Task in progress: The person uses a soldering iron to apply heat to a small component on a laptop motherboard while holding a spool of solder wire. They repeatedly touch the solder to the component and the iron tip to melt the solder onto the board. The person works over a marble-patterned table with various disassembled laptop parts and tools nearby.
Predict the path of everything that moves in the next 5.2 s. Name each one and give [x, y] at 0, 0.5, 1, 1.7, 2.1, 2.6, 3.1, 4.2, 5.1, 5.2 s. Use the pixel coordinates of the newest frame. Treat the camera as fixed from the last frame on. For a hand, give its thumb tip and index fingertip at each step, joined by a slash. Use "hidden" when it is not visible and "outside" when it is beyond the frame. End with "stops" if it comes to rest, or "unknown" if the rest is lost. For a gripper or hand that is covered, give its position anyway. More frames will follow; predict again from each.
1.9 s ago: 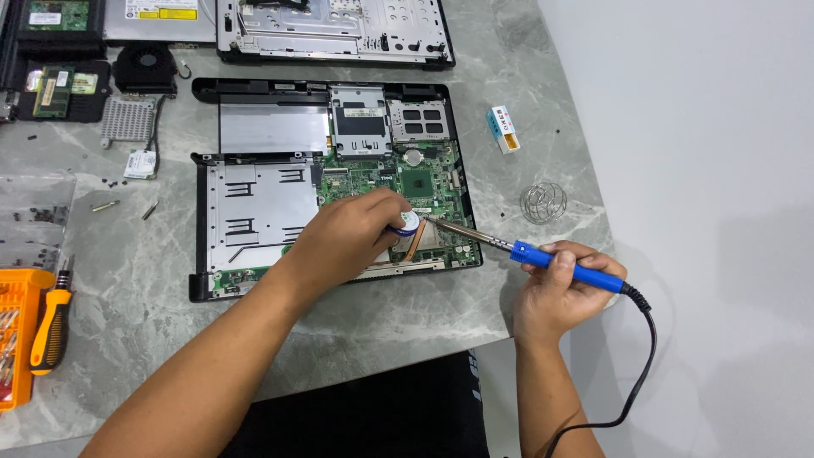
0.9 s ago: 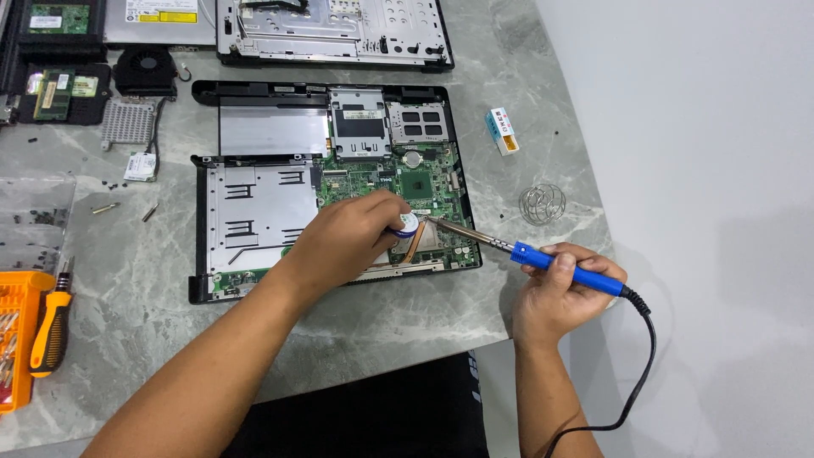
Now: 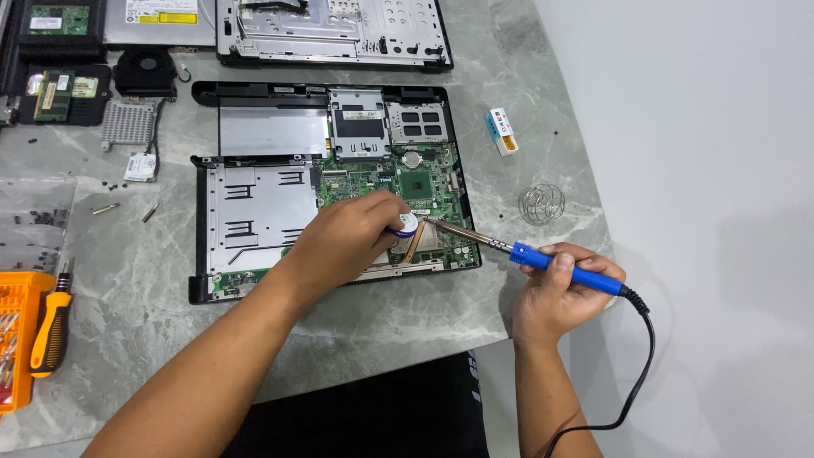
blue-handled soldering iron: [528, 256] [528, 257] [533, 256] [532, 258] [527, 258] [527, 257] [529, 258] [590, 176] [578, 163] [578, 163]
right hand: [572, 252]/[589, 267] [571, 252]/[589, 267] [578, 256]/[595, 270] [575, 256]/[592, 270] [571, 255]/[588, 269] [570, 254]/[588, 268] [573, 255]/[590, 270] [616, 172]/[643, 184] [596, 147]/[618, 158] [600, 148]/[620, 160]

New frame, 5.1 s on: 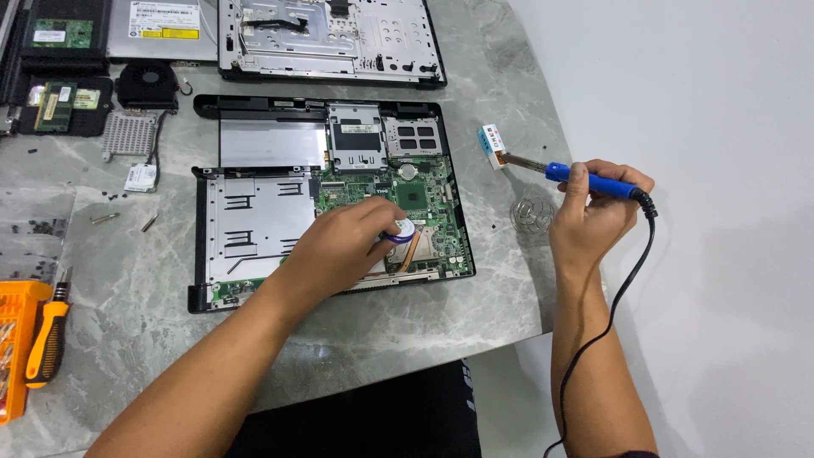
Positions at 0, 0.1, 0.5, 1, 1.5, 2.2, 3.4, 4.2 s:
blue-handled soldering iron: [566, 176] [566, 176] [577, 186] [564, 259] [521, 276] [512, 274] stops
right hand: [583, 160]/[603, 171] [586, 161]/[605, 173] [598, 174]/[621, 185] [612, 258]/[635, 271] [560, 280]/[583, 293] [548, 278]/[573, 292] stops

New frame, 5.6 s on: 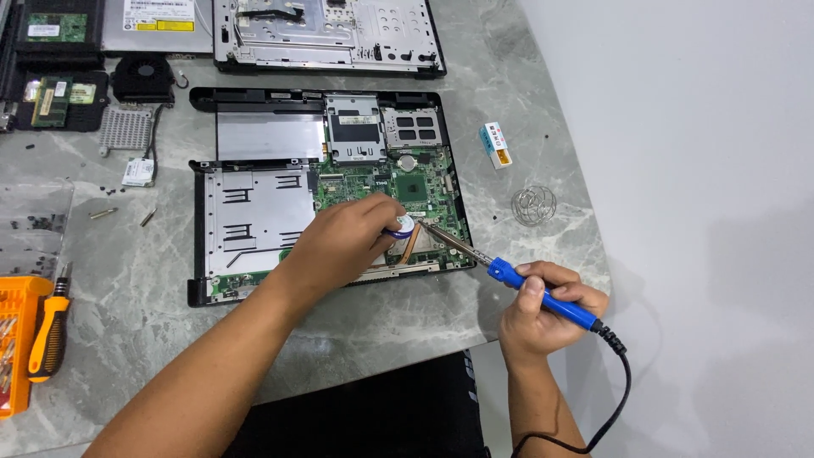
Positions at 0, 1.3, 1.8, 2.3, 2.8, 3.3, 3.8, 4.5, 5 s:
blue-handled soldering iron: [506, 274] [505, 276] [519, 271] stops
left hand: [392, 239]/[392, 232] [395, 229]/[398, 217] [391, 228]/[391, 215] [390, 230]/[392, 218] [389, 233]/[392, 221] stops
right hand: [537, 274]/[562, 294] [536, 277]/[559, 298] [558, 273]/[578, 291] [562, 264]/[578, 278] stops

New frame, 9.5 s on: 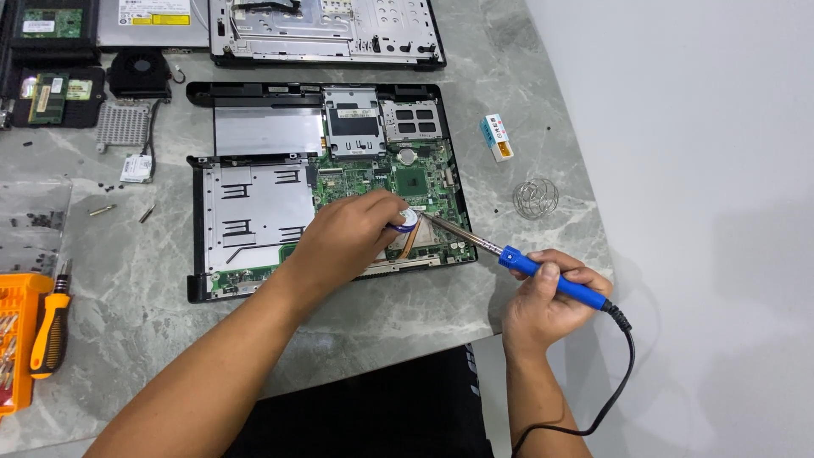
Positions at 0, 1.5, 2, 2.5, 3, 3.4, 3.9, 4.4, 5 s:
blue-handled soldering iron: [516, 261] [533, 263] [516, 238] [486, 190] [495, 213] [459, 208] [452, 198] [459, 199] [507, 219]
small purple solder wire spool: [406, 220] [406, 211] [404, 201] [408, 219] [391, 214] [368, 228] [398, 231] [393, 251] [386, 246]
left hand: [396, 231]/[397, 224] [406, 221]/[403, 210] [405, 213]/[398, 182] [416, 229]/[409, 203] [408, 213]/[408, 201] [397, 208]/[381, 222] [419, 228]/[404, 234] [400, 231]/[389, 221] [387, 265]/[394, 239]
right hand: [555, 263]/[574, 277] [570, 284]/[591, 293] [513, 259]/[525, 273] [445, 229]/[449, 213] [481, 242]/[465, 241] [439, 239]/[426, 228] [422, 224]/[421, 213] [420, 220]/[436, 206] [501, 259]/[489, 245]

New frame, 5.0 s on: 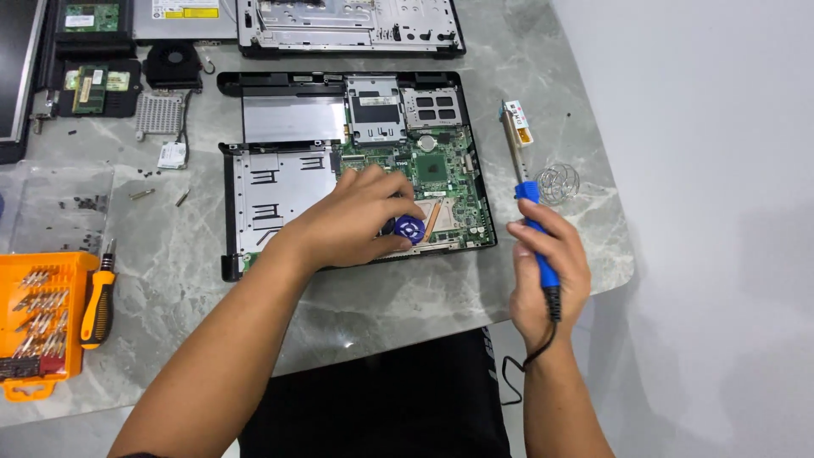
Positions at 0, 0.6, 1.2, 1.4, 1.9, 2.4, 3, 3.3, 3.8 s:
blue-handled soldering iron: [529, 200] [506, 186] [541, 172] [546, 169] [537, 165] [520, 164] [517, 164] [548, 187] [580, 226]
small purple solder wire spool: [408, 229] [425, 221] [408, 195] [415, 211] [409, 200] [409, 197] [396, 194] stops
left hand: [410, 247]/[416, 222] [430, 247]/[435, 214] [429, 218]/[419, 177] [428, 199]/[431, 196] [406, 181]/[429, 178] [408, 177]/[425, 181] [414, 194]/[424, 185] [405, 189]/[418, 172] [406, 192]/[414, 175]
right hand: [523, 239]/[511, 226] [451, 229]/[449, 224] [456, 220]/[452, 221] [461, 215]/[457, 211] [456, 210]/[455, 214] [451, 215]/[453, 219] [474, 208]/[461, 198] [539, 221]/[538, 216] [628, 235]/[636, 235]

